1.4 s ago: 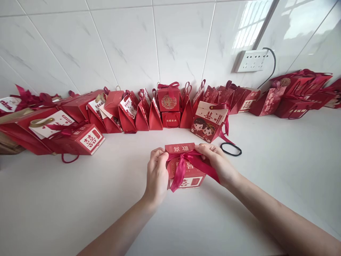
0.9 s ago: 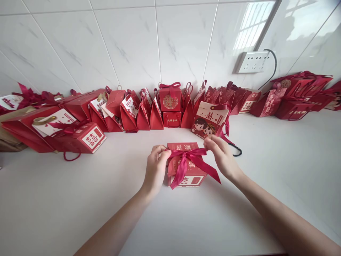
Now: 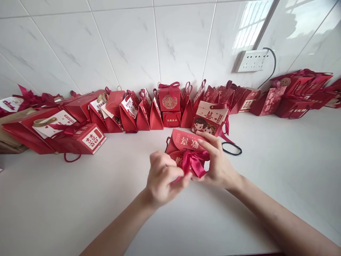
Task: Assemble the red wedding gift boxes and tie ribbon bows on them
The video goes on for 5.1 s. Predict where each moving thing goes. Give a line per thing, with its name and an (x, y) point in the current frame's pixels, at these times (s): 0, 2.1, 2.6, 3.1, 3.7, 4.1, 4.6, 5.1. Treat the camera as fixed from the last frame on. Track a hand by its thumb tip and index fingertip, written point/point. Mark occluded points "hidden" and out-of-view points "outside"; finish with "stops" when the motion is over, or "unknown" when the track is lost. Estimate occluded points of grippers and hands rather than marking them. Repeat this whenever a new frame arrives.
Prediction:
red gift box with ribbon bow: (188, 152) hidden hidden hidden (185, 147) (172, 128) stops
cartoon couple box with gold loop: (54, 128) (54, 128) (54, 128) (54, 128) (54, 128) (54, 128) (54, 128) (3, 109)

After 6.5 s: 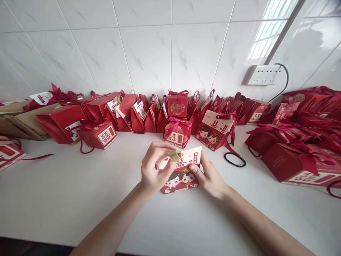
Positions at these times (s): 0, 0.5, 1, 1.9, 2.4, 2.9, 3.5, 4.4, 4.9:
cartoon couple box with gold loop: (181, 171) (194, 202) (191, 205) (185, 185) (179, 179) (186, 183) (189, 186) (191, 188) (192, 188)
left hand: (173, 157)/(175, 155) (161, 148)/(178, 136) (183, 153)/(182, 142) (170, 144)/(168, 146) (177, 159)/(173, 160) (187, 166)/(193, 154) (191, 169)/(196, 158) (191, 168)/(189, 172) (194, 170)/(190, 172)
right hand: (189, 163)/(189, 159) (196, 163)/(193, 173) (188, 181)/(180, 185) (202, 177)/(185, 167) (193, 182)/(184, 169) (200, 168)/(195, 162) (200, 169)/(202, 164) (198, 168)/(196, 170) (197, 169)/(195, 172)

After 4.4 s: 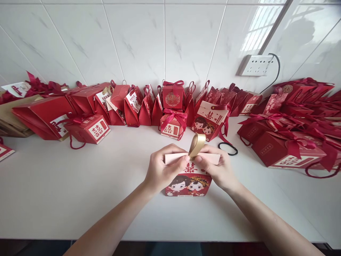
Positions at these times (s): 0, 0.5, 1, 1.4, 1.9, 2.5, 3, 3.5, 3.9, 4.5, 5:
cartoon couple box with gold loop: (188, 176) (189, 175) (188, 177) (162, 152) (140, 142) stops
red box with white illustrated flap and gold loop: (44, 118) (44, 118) (44, 118) (44, 118) (44, 118) (57, 111) (25, 12) (200, 142) (195, 157) (202, 172) (196, 174)
left hand: (187, 157)/(186, 161) (191, 159)/(186, 161) (190, 161)/(185, 162) (157, 147)/(154, 148) (67, 138)/(59, 126) (54, 118)/(41, 114) outside/(18, 26) (186, 155)/(175, 136) (183, 150)/(180, 145) (188, 162)/(185, 164) (194, 154)/(192, 156)
right hand: (194, 156)/(192, 159) (193, 157)/(191, 161) (194, 157)/(193, 162) (184, 164)/(181, 151) (181, 163)/(178, 160) (181, 155)/(177, 156) (183, 149)/(180, 152) (222, 131)/(218, 126) (213, 141)/(206, 144) (224, 147)/(215, 148) (198, 156)/(204, 151)

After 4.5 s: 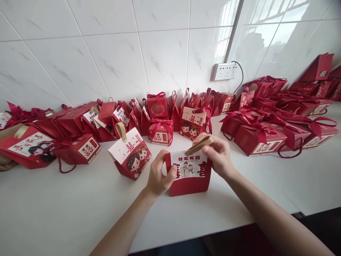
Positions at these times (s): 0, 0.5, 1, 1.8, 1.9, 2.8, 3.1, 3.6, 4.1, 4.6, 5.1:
red box with white illustrated flap and gold loop: (189, 171) (183, 173) (183, 175) (174, 171) (173, 172) (172, 171) (171, 171) (171, 172) (171, 171) (171, 171) (68, 201)
left hand: (175, 164)/(173, 167) (177, 156)/(176, 158) (178, 158)/(178, 161) (168, 154)/(167, 159) (166, 154)/(164, 148) (166, 157)/(172, 148) (166, 156)/(172, 149) (166, 155)/(171, 149) (165, 156)/(170, 151) (165, 155)/(160, 154) (82, 194)/(54, 195)
right hand: (199, 146)/(195, 148) (181, 157)/(186, 153) (187, 156)/(190, 156) (176, 153)/(180, 153) (175, 152)/(178, 152) (176, 160)/(174, 157) (176, 161)/(173, 156) (176, 161)/(173, 154) (179, 161)/(173, 155) (182, 171)/(189, 140) (183, 157)/(177, 142)

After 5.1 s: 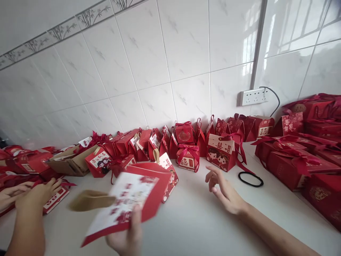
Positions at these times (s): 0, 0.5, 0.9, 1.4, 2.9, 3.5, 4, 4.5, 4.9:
cartoon couple box with gold loop: (168, 174) (168, 174) (164, 178) (147, 180) stops
red box with white illustrated flap and gold loop: (129, 203) (129, 184) (125, 183) stops
cartoon couple box with red loop: (221, 152) (221, 152) (221, 152) (221, 152) (199, 199) (196, 193) (203, 203) (203, 208) (204, 208)
left hand: (134, 201)/(121, 196) (128, 188)/(116, 183) (161, 179)/(145, 166) (147, 183)/(139, 172) (189, 179)/(188, 186) (192, 192)/(192, 173) (190, 187)/(183, 176) (193, 190)/(196, 190) (194, 192)/(196, 191)
right hand: (211, 185)/(205, 168) (199, 189)/(196, 185) (201, 191)/(200, 194) (213, 171)/(211, 172) (208, 181)/(205, 178) (199, 198)/(199, 178) (205, 189)/(203, 190) (202, 191)/(203, 194) (202, 190)/(204, 195)

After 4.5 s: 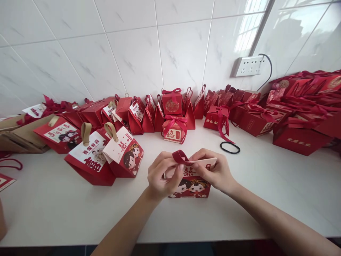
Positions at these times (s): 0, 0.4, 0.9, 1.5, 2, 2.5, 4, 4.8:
left hand: (181, 163)/(185, 162) (181, 164)/(184, 163) (178, 162)/(188, 159) (181, 164)/(189, 158) (184, 163)/(181, 153) (181, 164)/(192, 162) (184, 164)/(187, 156) (184, 165)/(180, 156)
right hand: (191, 162)/(190, 166) (190, 161)/(190, 166) (191, 161)/(190, 166) (190, 163)/(191, 167) (190, 164)/(189, 167) (189, 163)/(190, 168) (189, 161)/(195, 172) (189, 163)/(191, 169)

